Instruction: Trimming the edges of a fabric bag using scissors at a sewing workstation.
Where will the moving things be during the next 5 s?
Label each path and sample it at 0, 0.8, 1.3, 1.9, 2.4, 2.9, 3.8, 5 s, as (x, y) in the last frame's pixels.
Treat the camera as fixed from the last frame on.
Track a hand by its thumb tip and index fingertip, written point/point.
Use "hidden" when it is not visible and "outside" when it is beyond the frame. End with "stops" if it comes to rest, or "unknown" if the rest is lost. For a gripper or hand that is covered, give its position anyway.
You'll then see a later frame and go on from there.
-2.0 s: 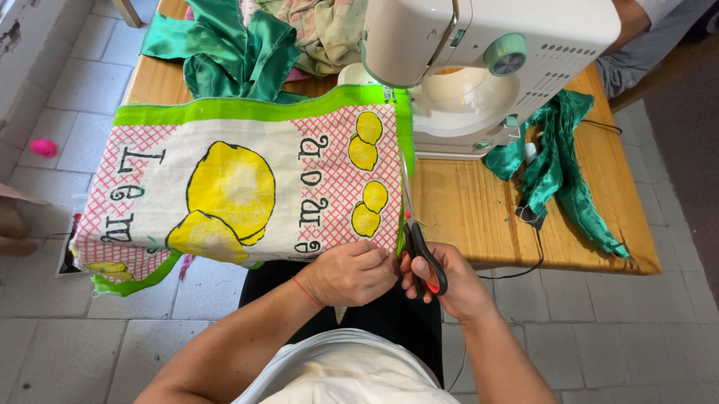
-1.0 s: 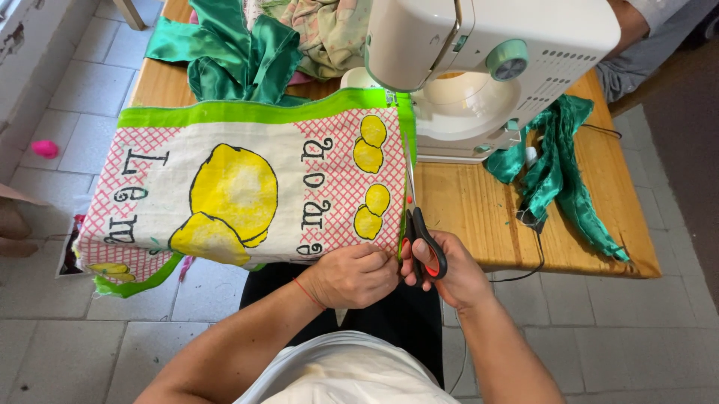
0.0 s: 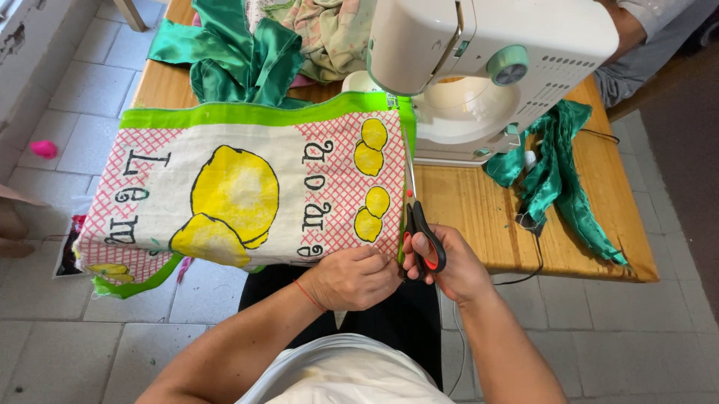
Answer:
scissors with black and red handles: (413, 205) (416, 196) (415, 188) (415, 188) (415, 189) (473, 219) (451, 195) (474, 212)
left hand: (397, 286)/(402, 271) (398, 285)/(402, 267) (397, 286)/(403, 268) (398, 291)/(400, 273) (400, 286)/(398, 275) (378, 112)/(366, 91) (370, 94)/(363, 89) (387, 125)/(392, 130)
right hand: (412, 230)/(407, 248) (414, 220)/(412, 238) (414, 216)/(412, 234) (414, 214)/(412, 233) (413, 216)/(411, 235) (489, 256)/(496, 231) (434, 88)/(434, 90) (492, 245)/(502, 232)

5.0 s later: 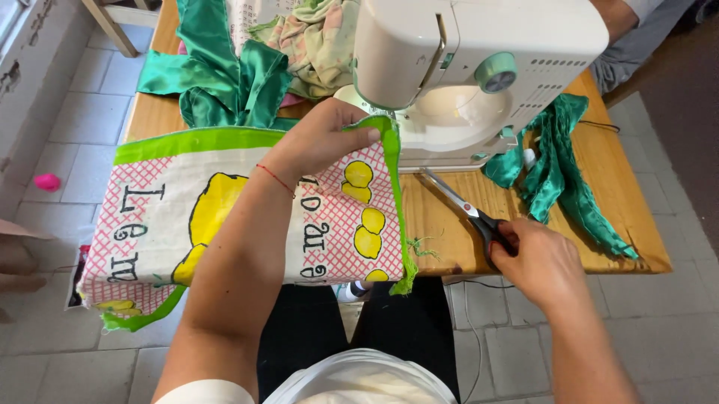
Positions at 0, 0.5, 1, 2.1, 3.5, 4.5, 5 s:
scissors with black and red handles: (474, 214) (443, 248) (425, 243) (407, 216) (408, 212) (406, 207) (405, 203)
left hand: (377, 137)/(382, 141) (382, 132)/(382, 149) (385, 137)/(391, 152) (387, 152)/(391, 143) (385, 156)/(388, 148) (383, 144)/(386, 150) (387, 150)/(386, 157)
right hand: (494, 247)/(504, 233) (461, 307)/(445, 284) (445, 298)/(426, 282) (395, 264)/(410, 250) (398, 263)/(407, 250) (390, 255)/(407, 247) (391, 254)/(403, 244)

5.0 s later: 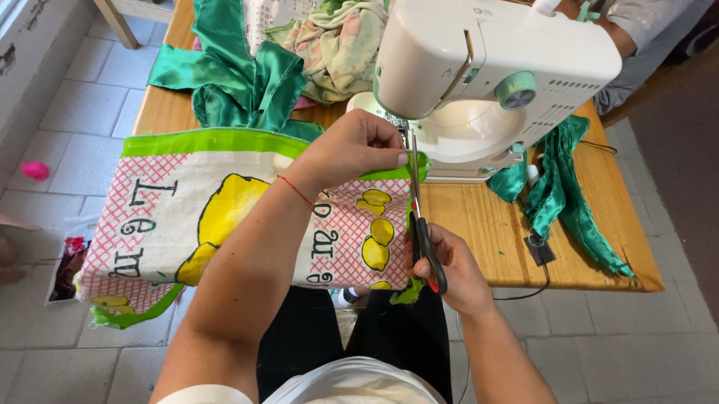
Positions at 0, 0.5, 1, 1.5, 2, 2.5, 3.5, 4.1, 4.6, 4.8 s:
lemon-print fabric bag with green trim: (247, 211) (249, 211) (249, 212) (252, 215) (377, 233) (386, 225) (462, 256) (413, 260) (233, 201) (269, 228)
scissors with black and red handles: (417, 213) (416, 207) (417, 210) (490, 194) (584, 198) (577, 208) (635, 213) (654, 211) (496, 233) (502, 239)
left hand: (403, 160)/(401, 166) (403, 158)/(401, 166) (404, 163)/(404, 169) (425, 183)/(429, 177) (254, 154)/(243, 159) (224, 123)/(220, 135) (325, 319)/(315, 329) (272, 284)/(263, 275) (280, 38)/(268, 33) (322, 99)/(315, 92)
right hand: (404, 263)/(414, 254) (400, 251)/(413, 247) (399, 258)/(416, 253) (405, 209)/(437, 193) (587, 197)/(581, 196) (599, 205)/(590, 201) (587, 197)/(623, 188) (554, 192)/(599, 180) (421, 250)/(436, 245) (441, 251)/(457, 245)

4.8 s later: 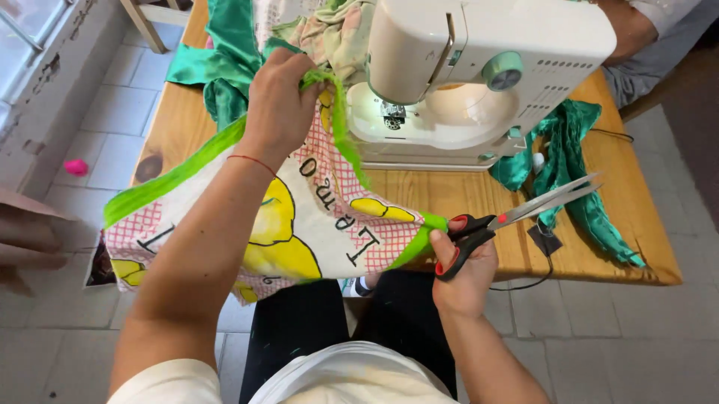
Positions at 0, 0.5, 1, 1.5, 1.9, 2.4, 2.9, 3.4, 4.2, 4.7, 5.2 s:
lemon-print fabric bag with green trim: (270, 208) (276, 198) (276, 197) (285, 198) (281, 206) stops
scissors with black and red handles: (498, 221) (510, 233) (506, 203) (520, 204) (502, 202) (493, 228) (489, 245) (487, 230) (495, 231) (496, 232) (487, 230)
left hand: (321, 85)/(313, 79) (435, 199)/(437, 187) (428, 202)/(433, 194) (435, 205)/(436, 197) (434, 201)/(438, 204) (429, 205)/(434, 201) (437, 208)/(435, 206) (436, 209)/(435, 208) (435, 203)/(435, 205) (435, 205)/(431, 206) (434, 210)/(431, 210)
right hand: (436, 233)/(453, 228) (439, 226)/(458, 223) (436, 219)/(461, 206) (450, 215)/(474, 209) (438, 214)/(461, 209) (465, 273)/(485, 240) (488, 296)/(510, 269) (490, 277)/(525, 257) (496, 270)/(519, 258) (497, 268)/(523, 256) (491, 266)/(516, 254)

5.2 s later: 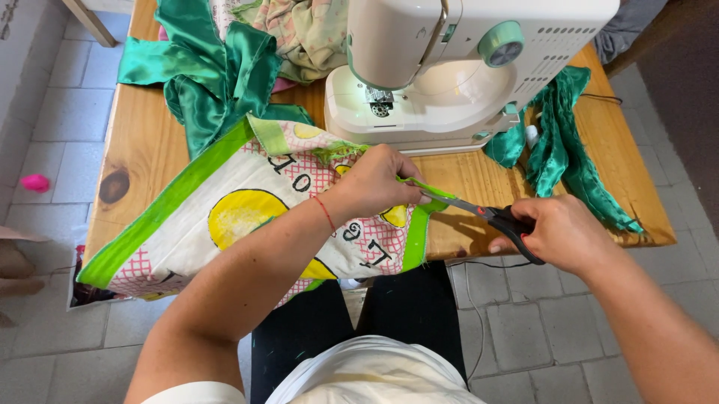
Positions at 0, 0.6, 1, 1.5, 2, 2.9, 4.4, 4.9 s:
left hand: (428, 200)/(425, 199) (430, 198)/(427, 197) (429, 201)/(424, 198) (428, 200)/(421, 198) (427, 203)/(419, 196) (395, 190)/(390, 178) (427, 196)/(416, 199) (425, 197)/(408, 202)
right hand: (490, 249)/(514, 234) (491, 252)/(517, 240) (488, 251)/(514, 236) (489, 252)/(518, 239) (489, 250)/(515, 235) (495, 253)/(522, 243) (487, 257)/(520, 245) (473, 250)/(508, 234)

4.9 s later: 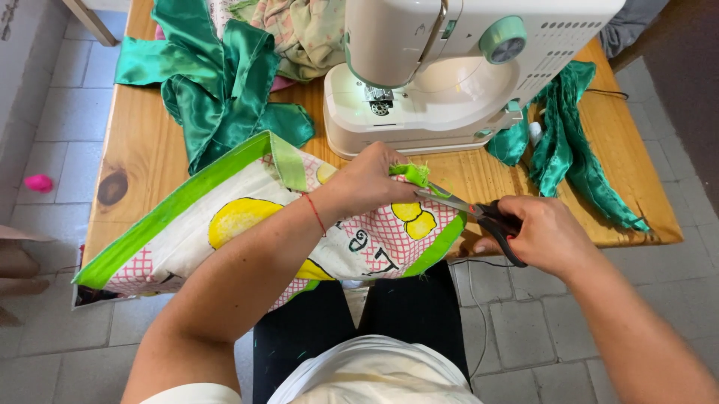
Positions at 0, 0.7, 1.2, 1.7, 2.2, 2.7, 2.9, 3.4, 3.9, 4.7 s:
lemon-print fabric bag with green trim: (267, 223) (266, 223) (266, 222) (267, 222) (266, 223) (267, 223) (266, 223) (272, 224) (280, 226) (284, 231)
left hand: (425, 196)/(408, 201) (427, 190)/(417, 196) (426, 191)/(420, 194) (426, 195)/(409, 200) (421, 194)/(418, 197) (420, 197)/(418, 197) (423, 201)/(423, 195) (356, 164)/(355, 162) (416, 189)/(403, 181) (411, 191)/(404, 183)

